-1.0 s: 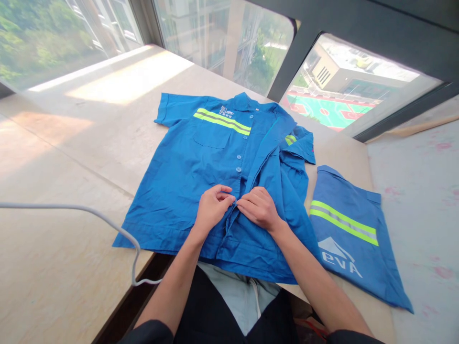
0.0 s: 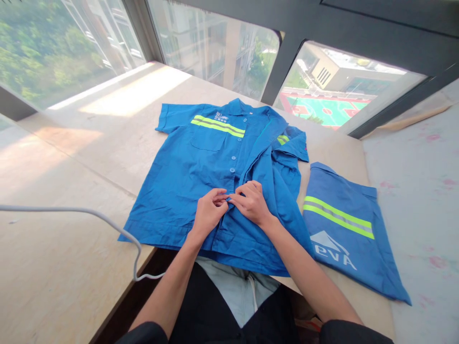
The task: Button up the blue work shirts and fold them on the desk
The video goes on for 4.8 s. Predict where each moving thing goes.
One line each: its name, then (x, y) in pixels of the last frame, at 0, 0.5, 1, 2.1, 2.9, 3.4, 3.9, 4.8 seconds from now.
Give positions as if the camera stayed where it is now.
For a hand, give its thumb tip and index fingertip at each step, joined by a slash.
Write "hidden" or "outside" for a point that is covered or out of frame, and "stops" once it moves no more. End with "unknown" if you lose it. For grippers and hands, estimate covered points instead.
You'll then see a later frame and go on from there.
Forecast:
left hand: (227, 205)/(228, 193) (227, 203)/(226, 195) (227, 203)/(226, 193) (229, 198)/(226, 191) (226, 198)/(226, 202) (223, 200)/(225, 196) (216, 211)/(213, 193) (220, 203)/(219, 198)
right hand: (230, 199)/(229, 199) (232, 195)/(229, 197) (233, 195)/(231, 193) (228, 203)/(228, 201) (232, 200)/(232, 203) (228, 198)/(234, 201) (236, 201)/(241, 182) (272, 237)/(270, 220)

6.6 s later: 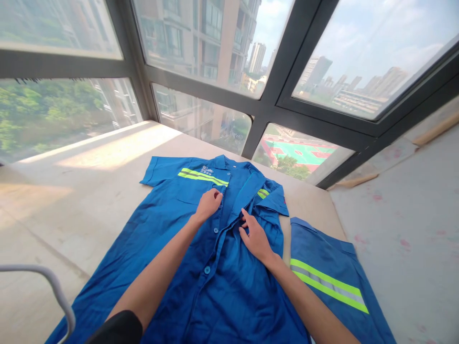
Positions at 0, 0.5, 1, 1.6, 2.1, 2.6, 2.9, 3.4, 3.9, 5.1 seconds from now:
left hand: (220, 194)/(221, 197) (215, 219)/(220, 218) (211, 236)/(216, 235) (214, 234)/(215, 235) (218, 230)/(218, 231) (217, 229)/(217, 224) (215, 229)/(217, 227) (212, 235)/(218, 228) (212, 235)/(219, 228) (214, 234)/(218, 232)
right hand: (242, 228)/(240, 209) (219, 232)/(213, 230) (224, 232)/(215, 232) (221, 233)/(217, 236) (223, 233)/(219, 234) (222, 233)/(214, 227) (220, 233)/(214, 230) (219, 232)/(216, 231) (220, 230)/(215, 232) (219, 226)/(215, 229)

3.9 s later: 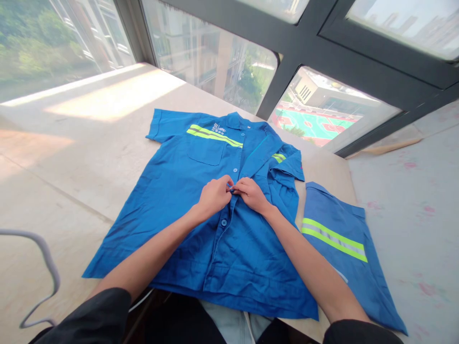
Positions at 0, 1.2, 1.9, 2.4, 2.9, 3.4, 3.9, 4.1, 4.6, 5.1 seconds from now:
left hand: (226, 193)/(233, 187) (229, 192)/(233, 190) (228, 189)/(230, 185) (227, 190)/(230, 185) (226, 190)/(230, 189) (227, 191)/(229, 187) (230, 185)/(225, 170) (225, 186)/(220, 170) (216, 179)/(209, 163) (209, 185)/(204, 168)
right hand: (235, 189)/(229, 191) (233, 185)/(228, 188) (232, 193)/(230, 190) (232, 193)/(230, 194) (233, 193)/(231, 191) (250, 199)/(246, 186) (253, 219)/(254, 199) (256, 222)/(259, 202) (255, 221)/(258, 202) (246, 235)/(254, 210)

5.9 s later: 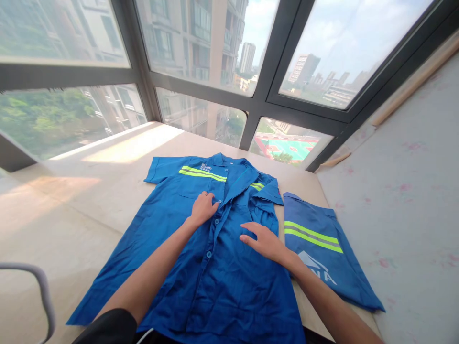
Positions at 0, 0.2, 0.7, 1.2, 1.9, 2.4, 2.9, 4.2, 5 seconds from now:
left hand: (216, 202)/(213, 197) (216, 198)/(216, 197) (212, 194)/(213, 195) (212, 194)/(213, 195) (212, 194)/(213, 195) (212, 194)/(213, 195) (212, 195)/(213, 195) (219, 203)/(221, 202) (220, 197)/(220, 195)
right hand: (241, 235)/(239, 226) (258, 206)/(256, 195) (270, 189)/(265, 190) (305, 195)/(303, 192) (291, 174)/(292, 171) (299, 188)/(301, 189) (291, 187)/(296, 187) (227, 200)/(223, 201) (223, 200)/(219, 201)

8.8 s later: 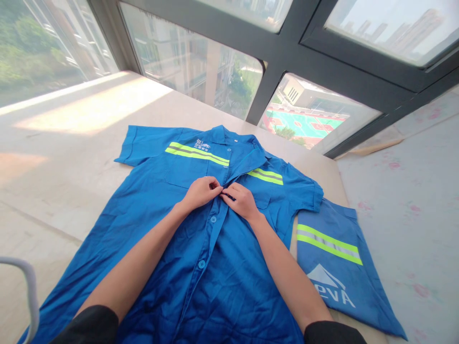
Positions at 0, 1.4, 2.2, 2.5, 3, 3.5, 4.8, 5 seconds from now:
left hand: (221, 188)/(220, 191) (216, 194)/(217, 187) (220, 179)/(218, 179) (226, 172)/(226, 169) (226, 169)/(223, 176) (222, 169)/(223, 172) (224, 166)/(224, 170) (225, 166)/(225, 169)
right hand: (221, 194)/(219, 195) (219, 192)/(220, 192) (232, 168)/(230, 161) (235, 173)/(226, 167) (234, 167)/(227, 169) (229, 170)/(227, 173) stops

